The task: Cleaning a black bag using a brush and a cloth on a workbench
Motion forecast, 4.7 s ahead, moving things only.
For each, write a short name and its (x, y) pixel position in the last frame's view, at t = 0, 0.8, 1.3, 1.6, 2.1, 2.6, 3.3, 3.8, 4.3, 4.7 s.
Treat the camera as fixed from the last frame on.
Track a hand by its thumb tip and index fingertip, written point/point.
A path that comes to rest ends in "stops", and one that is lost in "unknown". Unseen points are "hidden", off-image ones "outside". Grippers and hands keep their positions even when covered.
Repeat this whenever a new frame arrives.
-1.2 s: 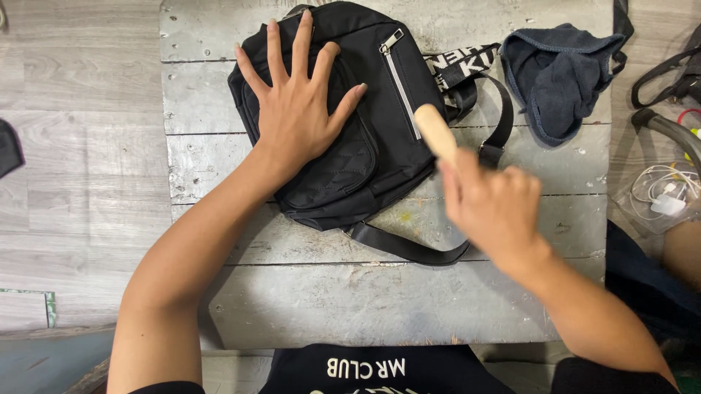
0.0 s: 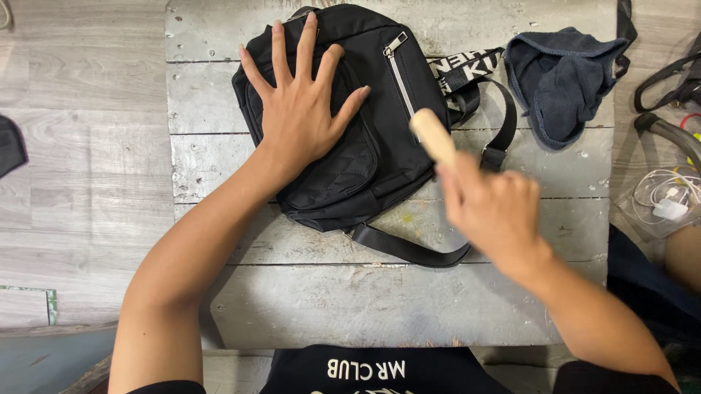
wooden brush: (439, 146) (437, 150) (409, 180) (408, 181) (432, 152) (444, 144) (418, 169) (450, 138) (370, 218) (407, 165)
left hand: (367, 89)/(338, 50) (368, 90)/(338, 49) (367, 90)/(338, 48) (367, 91)/(339, 49) (366, 91)/(338, 49) (367, 90)/(339, 50) (368, 91)/(338, 49) (366, 91)/(338, 50) (362, 171)/(374, 135) (374, 154)/(364, 120)
right hand: (438, 172)/(454, 174) (444, 168)/(456, 172) (421, 188)/(437, 190) (419, 191)/(433, 188) (432, 178)/(445, 179) (439, 167)/(458, 172) (423, 188)/(436, 183) (442, 164)/(460, 165) (391, 222)/(401, 222) (423, 182)/(430, 186)

